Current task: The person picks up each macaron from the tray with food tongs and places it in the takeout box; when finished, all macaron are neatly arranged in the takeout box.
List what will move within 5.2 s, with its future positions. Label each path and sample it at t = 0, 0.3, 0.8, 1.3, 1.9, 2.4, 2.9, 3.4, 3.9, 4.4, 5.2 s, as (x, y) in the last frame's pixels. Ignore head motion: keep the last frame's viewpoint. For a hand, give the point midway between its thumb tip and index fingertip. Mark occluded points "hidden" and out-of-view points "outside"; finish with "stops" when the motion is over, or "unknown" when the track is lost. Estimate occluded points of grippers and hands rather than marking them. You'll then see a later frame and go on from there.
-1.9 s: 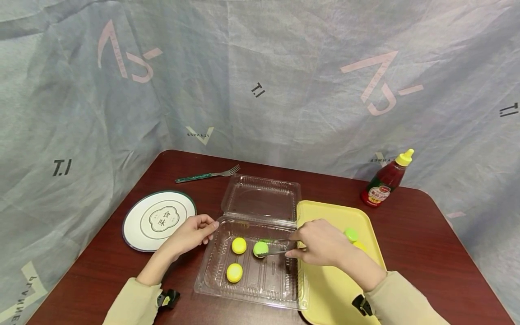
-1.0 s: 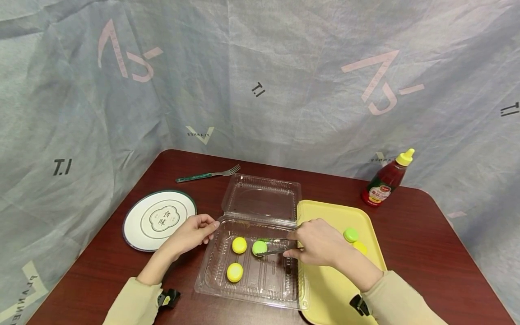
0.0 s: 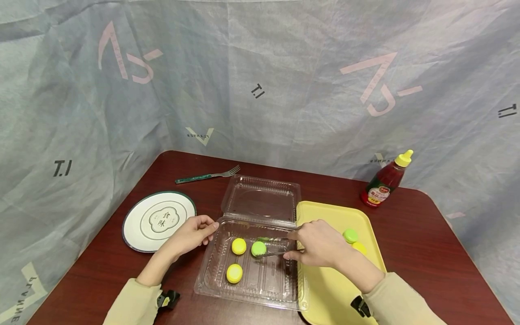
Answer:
metal food tongs: (284, 246) (287, 246) (291, 242) (303, 236) (326, 229) (337, 225) (344, 227) (346, 233) stops
right hand: (293, 253) (293, 251) (299, 248) (308, 241) (328, 233) (344, 230) (351, 234) (353, 237) (353, 242) (353, 243) (350, 240)

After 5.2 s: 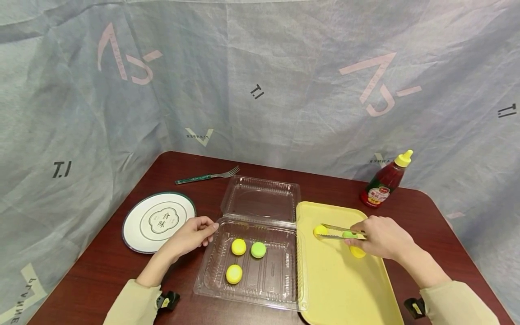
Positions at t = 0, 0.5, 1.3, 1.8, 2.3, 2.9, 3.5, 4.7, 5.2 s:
metal food tongs: (345, 234) (346, 232) (348, 227) (342, 226) (330, 230) (316, 240) (306, 251) (287, 268) (283, 271)
yellow macaron: (321, 231) (322, 230) (321, 224) (315, 222) (302, 227) (288, 239) (278, 252) (260, 272) (257, 275)
right hand: (350, 240) (353, 239) (354, 233) (349, 232) (338, 238) (330, 248) (318, 260) (300, 275) (297, 277)

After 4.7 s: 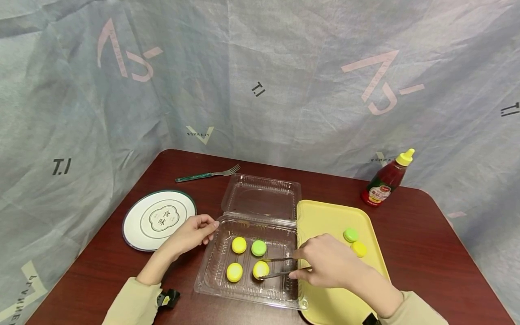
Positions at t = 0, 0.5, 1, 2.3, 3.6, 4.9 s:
metal food tongs: (288, 266) (284, 269) (284, 270) (286, 267) (327, 242) (373, 248)
right hand: (301, 273) (298, 276) (296, 277) (295, 271) (334, 248) (376, 254)

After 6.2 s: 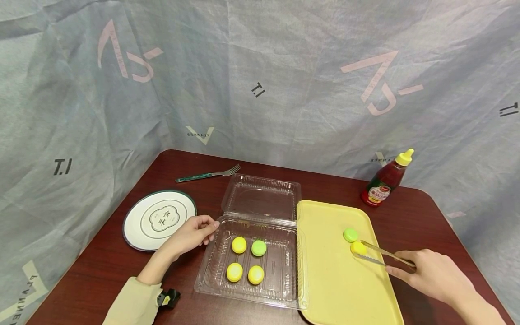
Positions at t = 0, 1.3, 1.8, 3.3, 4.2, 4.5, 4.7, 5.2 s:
metal food tongs: (386, 258) (386, 256) (387, 257) (364, 242) (337, 237) (329, 238) (323, 239) (313, 243)
yellow macaron: (358, 249) (358, 248) (360, 249) (334, 237) (308, 237) (301, 238) (295, 239) (287, 245)
right hand: (390, 265) (391, 266) (394, 267) (374, 253) (352, 248) (345, 248) (337, 248) (326, 252)

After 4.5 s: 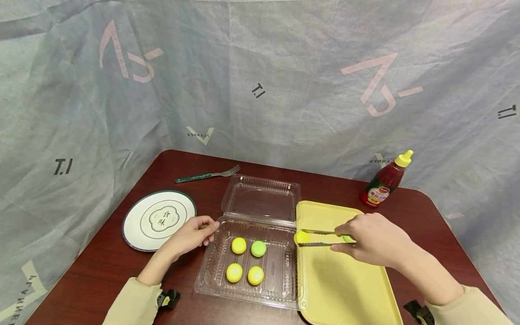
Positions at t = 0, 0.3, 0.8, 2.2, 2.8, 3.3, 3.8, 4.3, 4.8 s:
metal food tongs: (329, 238) (322, 239) (313, 244) (304, 248) (303, 248) (303, 248) (309, 244) (320, 239) (337, 233)
yellow macaron: (301, 238) (295, 240) (287, 246) (279, 252) stops
right hand: (345, 248) (337, 248) (326, 252) (313, 255) (310, 255) (312, 256) (318, 253) (330, 249) (344, 241)

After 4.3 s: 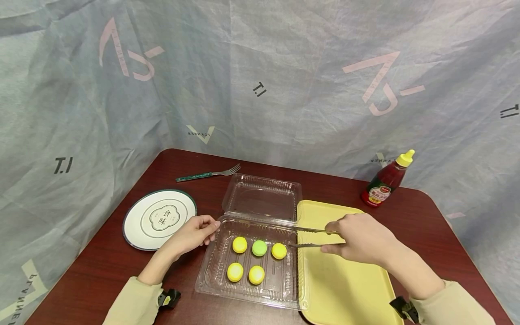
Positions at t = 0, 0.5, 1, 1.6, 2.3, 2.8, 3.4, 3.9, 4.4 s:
metal food tongs: (321, 238) (339, 232) (357, 228) (371, 231) (376, 237) (377, 239) (377, 238) (377, 237) (376, 234)
right hand: (332, 249) (345, 241) (366, 239) (378, 239) (381, 245) (381, 247) (387, 249) (386, 247) (386, 244)

